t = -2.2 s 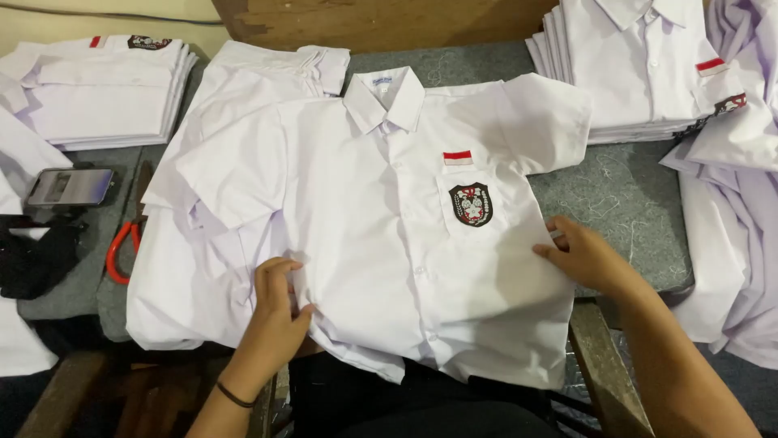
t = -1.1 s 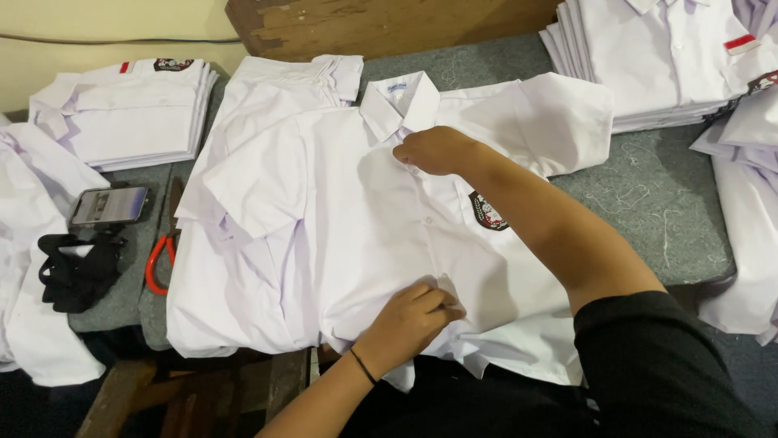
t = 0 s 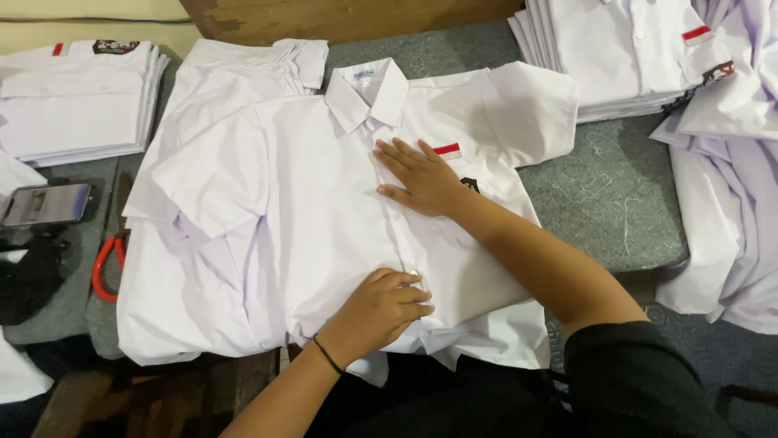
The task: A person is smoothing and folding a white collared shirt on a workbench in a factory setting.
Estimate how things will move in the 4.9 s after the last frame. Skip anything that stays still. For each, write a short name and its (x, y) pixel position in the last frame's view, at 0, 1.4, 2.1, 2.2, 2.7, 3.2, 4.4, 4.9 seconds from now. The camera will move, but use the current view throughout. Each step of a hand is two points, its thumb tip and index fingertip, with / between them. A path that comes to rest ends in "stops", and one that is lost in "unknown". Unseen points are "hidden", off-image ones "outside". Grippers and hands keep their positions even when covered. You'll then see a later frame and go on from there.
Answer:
left hand: (418, 315)/(426, 313) (423, 248)/(437, 238) (464, 162)/(467, 148) (464, 161)/(467, 147) (437, 146)/(448, 129) (437, 140)/(447, 128) (464, 171)/(459, 137) (462, 183)/(459, 139)
right hand: (378, 190)/(375, 156) (533, 102)/(543, 70) (552, 97)/(573, 80) (567, 87)/(591, 66) (480, 161)/(483, 159) (483, 144)/(483, 145) (481, 158)/(484, 152) (475, 164)/(475, 152)

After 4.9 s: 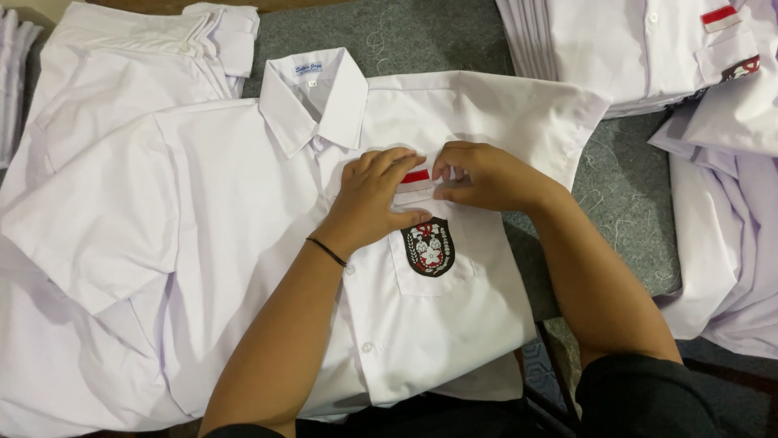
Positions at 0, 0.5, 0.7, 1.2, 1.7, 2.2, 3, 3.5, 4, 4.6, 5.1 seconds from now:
left hand: (426, 218)/(423, 160) (425, 218)/(416, 146) (427, 216)/(415, 147) (424, 209)/(411, 138) (424, 211)/(411, 139) (424, 208)/(411, 139) (421, 210)/(411, 142) (425, 210)/(413, 141) (427, 209)/(414, 144) (426, 209)/(423, 165) (425, 210)/(427, 165)
right hand: (441, 196)/(442, 180) (434, 190)/(432, 184) (444, 117)/(438, 121) (453, 175)/(452, 172) (455, 187)/(453, 183) (483, 15)/outside (441, 74)/(439, 97) (453, 54)/(446, 57) (509, 101)/(515, 71) (520, 140)/(503, 124) (548, 142)/(537, 129)

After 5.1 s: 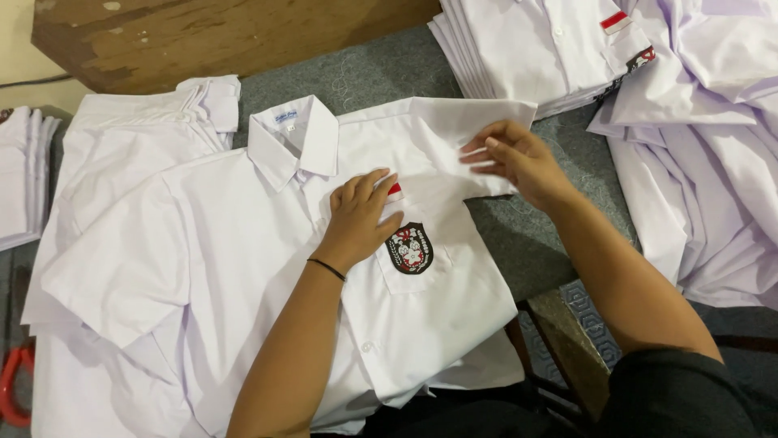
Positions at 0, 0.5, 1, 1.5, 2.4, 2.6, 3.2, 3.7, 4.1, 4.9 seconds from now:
white collared shirt with badge: (326, 253) (327, 253) (333, 262) (334, 250) (326, 241) (327, 250) (327, 256) (323, 261) (338, 237) (319, 247)
left hand: (400, 216)/(396, 178) (401, 217)/(394, 181) (325, 196)/(318, 156) (183, 171)/(175, 167) (360, 328)/(349, 271) (364, 421)/(385, 371) (269, 407)/(274, 373) (234, 426)/(196, 386) (275, 353)/(261, 312) (410, 141)/(394, 130)
right hand: (489, 141)/(479, 133) (416, 133)/(407, 127) (430, 145)/(427, 126) (429, 97)/(427, 95) (393, 258)/(371, 222) (419, 264)/(399, 228) (442, 251)/(436, 218) (440, 244)/(439, 215) (448, 198)/(461, 182) (439, 238)/(437, 210)

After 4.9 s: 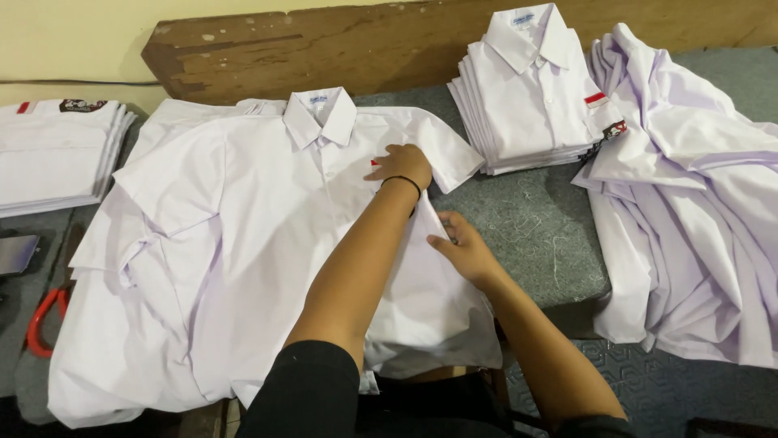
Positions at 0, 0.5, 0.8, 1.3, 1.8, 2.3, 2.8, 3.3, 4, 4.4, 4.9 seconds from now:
white collared shirt with badge: (326, 237) (472, 211) (327, 195) (296, 233) (329, 231) (308, 226) (321, 214) (337, 231) (351, 241) (352, 240) (338, 234)
left hand: (416, 165)/(405, 156) (448, 80)/(438, 77) (253, 147)/(250, 146) (135, 199)/(55, 210) (321, 157)/(322, 137) (403, 262)/(419, 254) (378, 238)/(381, 243) (302, 273)/(311, 263) (264, 364)/(290, 330) (292, 297)/(303, 267) (299, 179)/(300, 158)
right hand: (428, 241)/(430, 220) (499, 225)/(496, 183) (325, 332)/(305, 293) (294, 302)/(276, 280) (393, 125)/(402, 105) (377, 104)/(379, 96) (372, 52)/(391, 50) (401, 218)/(427, 224) (484, 266)/(496, 243) (445, 203)/(458, 201) (333, 148)/(328, 144)

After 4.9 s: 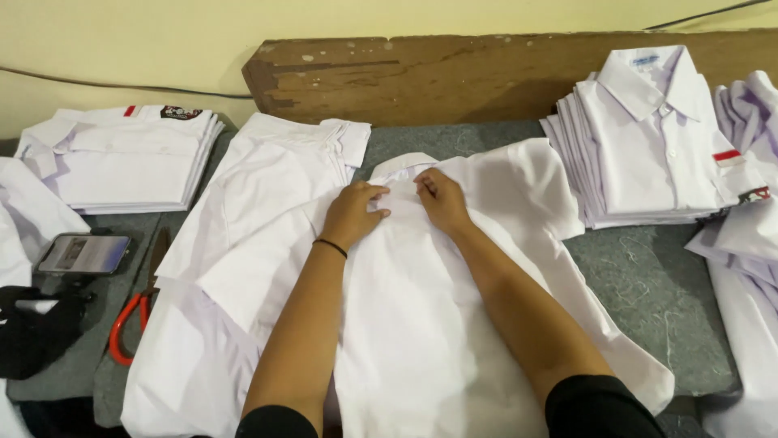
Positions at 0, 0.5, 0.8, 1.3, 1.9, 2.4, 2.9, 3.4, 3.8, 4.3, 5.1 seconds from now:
left hand: (385, 215)/(387, 193) (379, 194)/(380, 195) (348, 177)/(348, 164) (347, 246)/(351, 233) (347, 186)/(348, 185) (350, 173)/(348, 149) (414, 252)/(417, 244) (372, 178)/(371, 180) (336, 180)/(340, 158) (363, 363)/(368, 360) (351, 308)/(363, 315)
right hand: (422, 185)/(417, 181) (419, 192)/(415, 186) (418, 193)/(414, 188) (417, 194)/(413, 187) (416, 195)/(412, 188) (416, 194)/(412, 187) (416, 194)/(412, 186) (417, 194)/(412, 188) (415, 193)/(410, 191) (417, 202)/(411, 202) (419, 221)/(409, 215)

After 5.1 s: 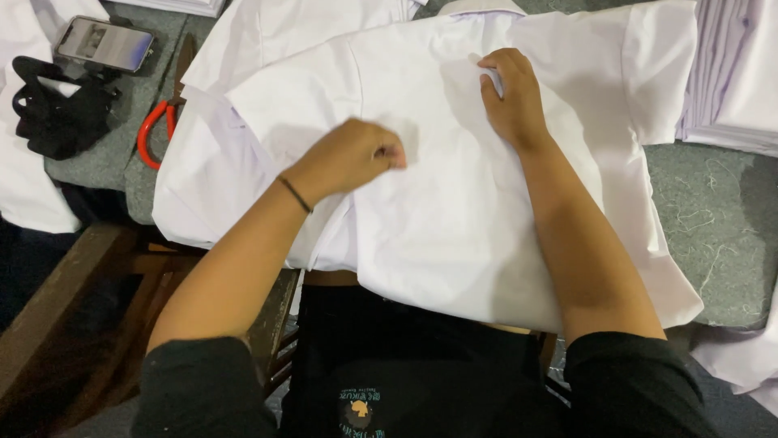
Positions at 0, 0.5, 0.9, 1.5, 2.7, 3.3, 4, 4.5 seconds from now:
white collared shirt with badge: (468, 164) (467, 166) (482, 171) (451, 177) (499, 137) (465, 114) (472, 115) (464, 124)
left hand: (391, 157)/(402, 169) outside (374, 54)/(352, 37) (239, 162)/(212, 154) outside (433, 193)/(438, 152) (360, 234)/(370, 193) (359, 200)/(352, 176)
right hand: (489, 77)/(480, 66) (490, 80)/(486, 68) (476, 113)/(479, 94) (554, 171)/(568, 150) outside (543, 187)/(541, 162) (694, 269)/(666, 271) (688, 162)/(689, 172)

